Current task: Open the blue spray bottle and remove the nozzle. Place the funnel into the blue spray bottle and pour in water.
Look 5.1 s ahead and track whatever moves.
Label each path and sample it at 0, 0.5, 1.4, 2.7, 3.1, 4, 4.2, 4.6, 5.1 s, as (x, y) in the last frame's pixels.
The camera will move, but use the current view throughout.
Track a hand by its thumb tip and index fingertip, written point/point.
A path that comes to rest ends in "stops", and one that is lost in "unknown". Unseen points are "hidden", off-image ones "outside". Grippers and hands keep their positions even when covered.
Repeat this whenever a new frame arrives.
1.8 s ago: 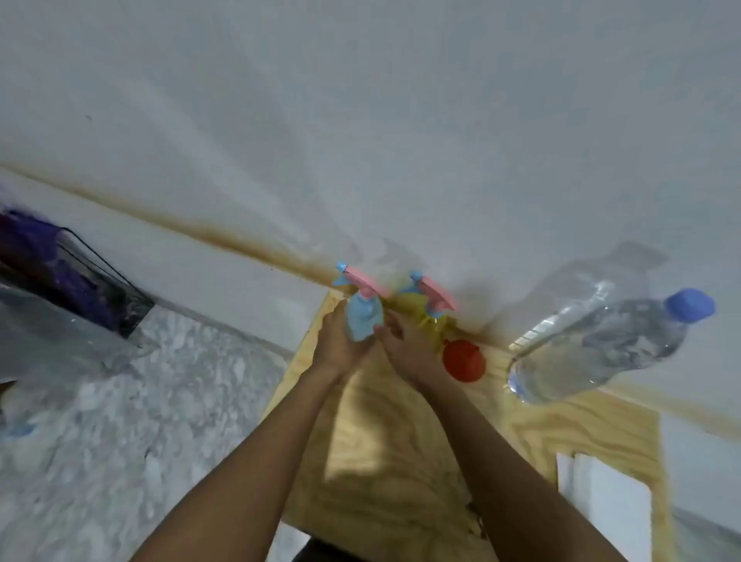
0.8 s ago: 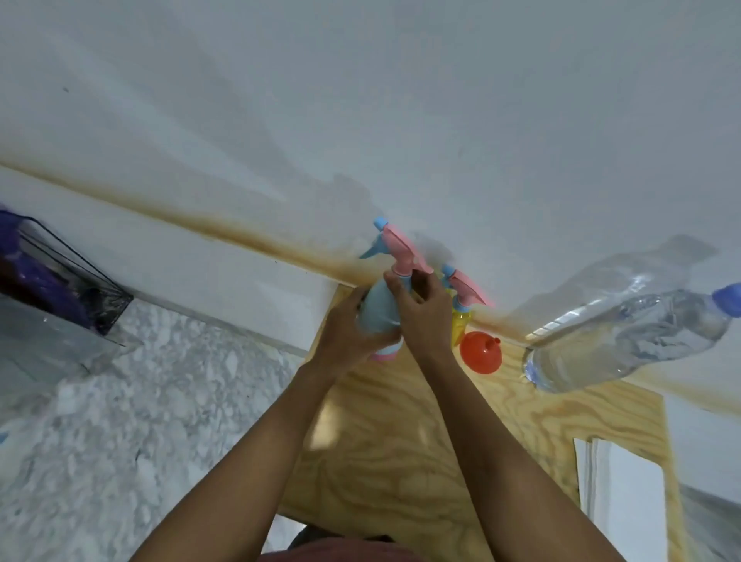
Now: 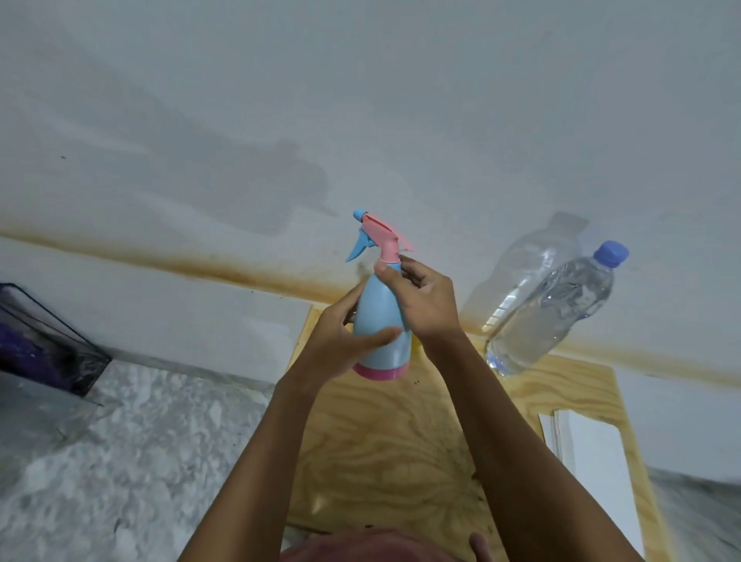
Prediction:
blue spray bottle body: (381, 328) (391, 329) (386, 325) (385, 327) (391, 342) (401, 402) stops
pink and blue spray nozzle: (381, 235) (382, 235) (410, 238) (403, 240) (431, 242) (462, 368) (454, 376) (446, 383) (449, 396)
left hand: (399, 326)/(383, 281) (404, 331)/(395, 283) (415, 332)/(387, 280) (418, 340)/(386, 291) (417, 358)/(386, 308) (429, 423)/(401, 382) (433, 421)/(402, 381) (426, 407)/(413, 377) (423, 410)/(414, 379)
right hand: (379, 265)/(378, 266) (394, 259)/(379, 265) (392, 261)/(394, 251) (395, 267)/(394, 259) (420, 264)/(414, 254) (459, 386)/(468, 378) (452, 393)/(458, 391) (446, 400)/(451, 397) (451, 351)/(462, 344)

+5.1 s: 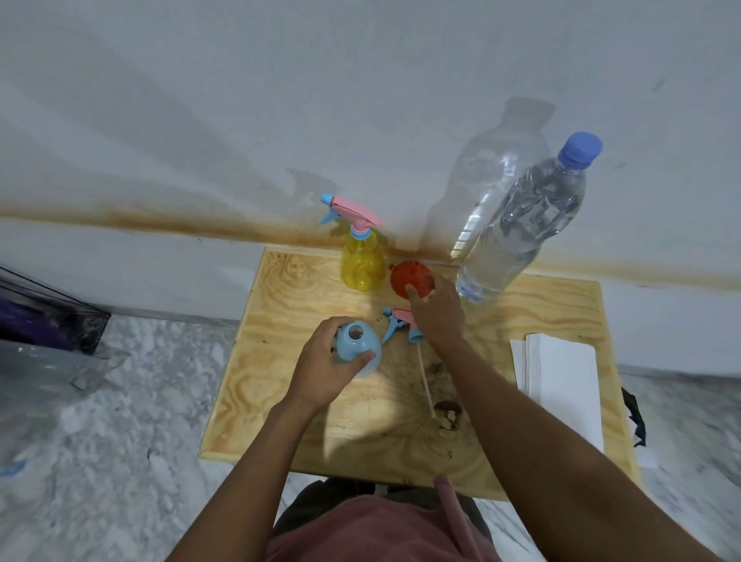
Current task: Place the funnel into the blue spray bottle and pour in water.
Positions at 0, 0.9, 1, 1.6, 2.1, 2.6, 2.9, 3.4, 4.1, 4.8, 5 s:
red funnel: (411, 279) (397, 289) (389, 299) (354, 314) (350, 336) (355, 329) stops
clear plastic water bottle: (523, 226) (523, 226) (523, 226) (523, 226) (523, 226) (523, 226) (523, 226) (523, 226) (523, 226) (515, 235) (517, 247)
blue bottle cap: (580, 151) (580, 151) (580, 151) (580, 151) (580, 151) (580, 151) (580, 151) (580, 151) (580, 151) (579, 155) (583, 172)
left hand: (372, 353)/(358, 323) (374, 349)/(346, 303) (366, 333)/(342, 286) (332, 296)/(335, 289) (334, 311)/(334, 327) (335, 308)/(334, 306) (334, 305)/(335, 290) (333, 305)/(331, 289) (548, 248)/(514, 190) (581, 217)/(564, 176) (586, 237)/(560, 196)
right hand: (411, 285)/(426, 275) (420, 270)/(422, 264) (414, 271)/(413, 266) (388, 274)/(384, 274) (383, 317)/(377, 305) (384, 311)/(385, 307) (387, 308)/(384, 302) (388, 303)/(381, 300) (595, 203)/(616, 178) (560, 162)/(571, 149) (564, 180)/(575, 166)

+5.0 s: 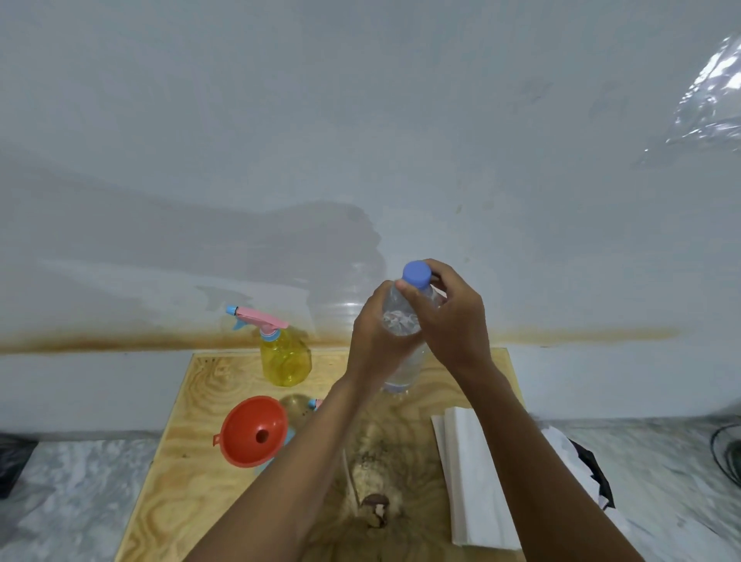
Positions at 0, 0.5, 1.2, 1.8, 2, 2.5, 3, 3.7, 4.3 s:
clear plastic water bottle: (404, 331) (400, 390) stops
blue bottle cap: (417, 275) (413, 334) (415, 348) (415, 351) (415, 350) (418, 352) (449, 439) (419, 482) (429, 490)
left hand: (438, 323)/(413, 292) (433, 384)/(410, 342) (436, 377)/(407, 335) (437, 375)/(412, 340) (437, 377)/(415, 343) (435, 376)/(414, 342) (437, 377)/(402, 336) (438, 380)/(407, 339) (407, 371)/(416, 334)
right hand: (401, 283)/(412, 270) (393, 342)/(407, 321) (398, 345)/(417, 327) (404, 354)/(394, 315) (394, 352)/(402, 323) (401, 348)/(399, 317) (439, 444)/(444, 418) (419, 460)/(422, 439) (393, 395)/(422, 336)

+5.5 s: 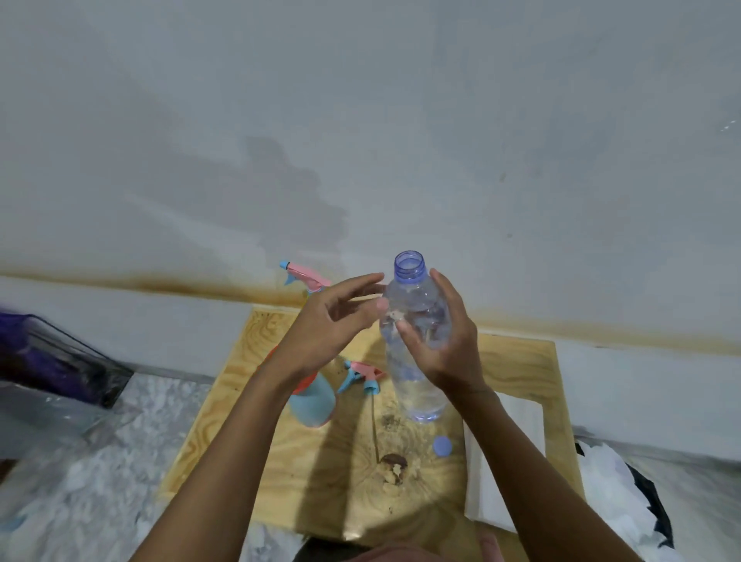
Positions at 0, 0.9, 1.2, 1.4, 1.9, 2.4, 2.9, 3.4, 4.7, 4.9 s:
red funnel: (301, 382) (300, 362) (292, 376) (295, 370) stops
clear plastic water bottle: (416, 342) (385, 416) (369, 444) (373, 445) (377, 453) (379, 457) (379, 460) (374, 466) (376, 460) (368, 450)
left hand: (384, 304)/(385, 276) (273, 357)/(281, 353) (264, 364)/(275, 363) (268, 359)/(277, 358) stops
right hand: (400, 317)/(431, 268) (345, 369)/(356, 320) (322, 394)/(333, 344) (320, 396)/(334, 346) (320, 399)/(328, 354) (311, 402)/(329, 355) (315, 400)/(317, 360) (311, 400)/(306, 366) (314, 398)/(309, 362) (319, 397)/(313, 354)

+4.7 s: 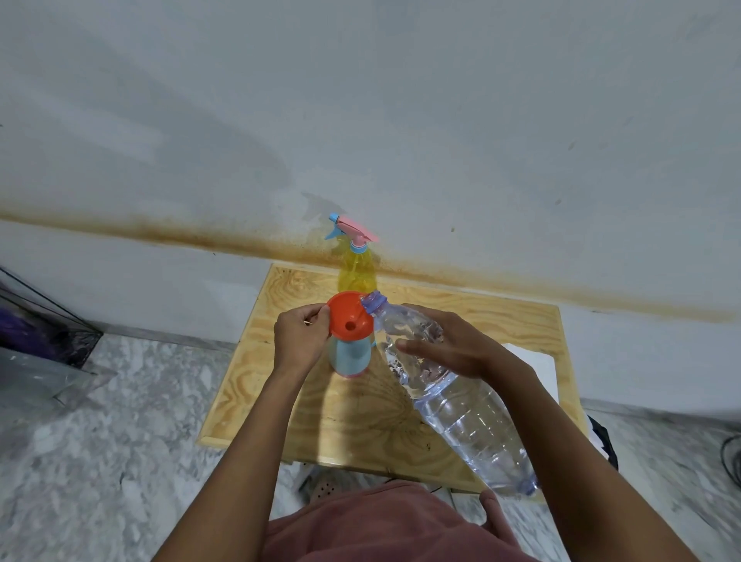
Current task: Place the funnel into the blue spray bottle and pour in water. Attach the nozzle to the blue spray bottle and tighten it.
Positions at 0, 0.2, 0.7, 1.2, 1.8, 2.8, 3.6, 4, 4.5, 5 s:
red funnel: (350, 316) (351, 317) (350, 315) (349, 315) (350, 317) (349, 317) (355, 319) (357, 319) (385, 338) (390, 381)
clear plastic water bottle: (453, 394) (450, 385) (472, 311) (469, 289) (473, 299) (474, 292) stops
left hand: (325, 307)/(331, 307) (325, 307)/(333, 307) (325, 307)/(334, 308) (326, 305)/(332, 305) (325, 308)/(332, 308) (311, 313)/(320, 306) (357, 345)/(343, 327) (358, 342)/(345, 323) stops
right hand: (396, 340)/(388, 307) (405, 338)/(400, 299) (471, 275)/(501, 238) (467, 256)/(503, 234) (468, 274)/(510, 250) (371, 306)/(370, 306) (379, 311)/(376, 309) (381, 312)/(378, 309) (408, 337)/(406, 330) (410, 383)/(409, 378)

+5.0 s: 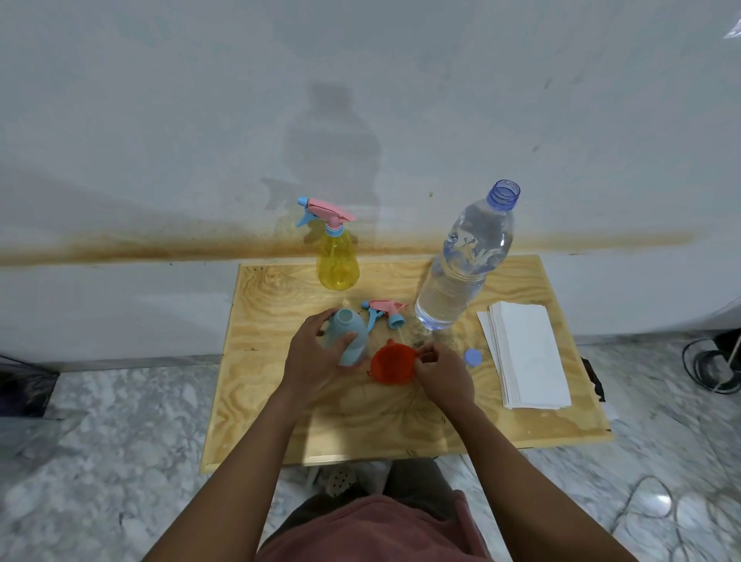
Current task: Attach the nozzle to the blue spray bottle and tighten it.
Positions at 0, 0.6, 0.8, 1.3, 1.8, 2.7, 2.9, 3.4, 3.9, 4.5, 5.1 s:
blue spray bottle body: (348, 337) (347, 337) (346, 336) (348, 333) (347, 331) (317, 328) (314, 322) (313, 312) (314, 308) (312, 300) (308, 297)
pink and blue spray nozzle: (384, 308) (384, 308) (385, 308) (382, 308) (387, 284) (379, 172) (342, 201) (304, 236) (300, 219) (321, 203) (312, 213)
left hand: (352, 334)/(337, 309) (355, 338)/(337, 308) (357, 340)/(336, 310) (364, 350)/(338, 314) (368, 345)/(346, 314) (334, 337)/(316, 300) (335, 331)/(315, 292) (334, 313)/(312, 278) (336, 307)/(315, 270) (337, 298)/(319, 256) (333, 294)/(317, 255)
right hand: (415, 361)/(413, 356) (412, 325)/(414, 314) (393, 323)/(400, 323) (392, 321)/(398, 322) (397, 296)/(400, 293) (365, 206)/(364, 193) (333, 230)/(328, 214) (305, 262)/(306, 247) (320, 250)/(321, 251) (305, 247)/(319, 226) (285, 240)/(306, 220)

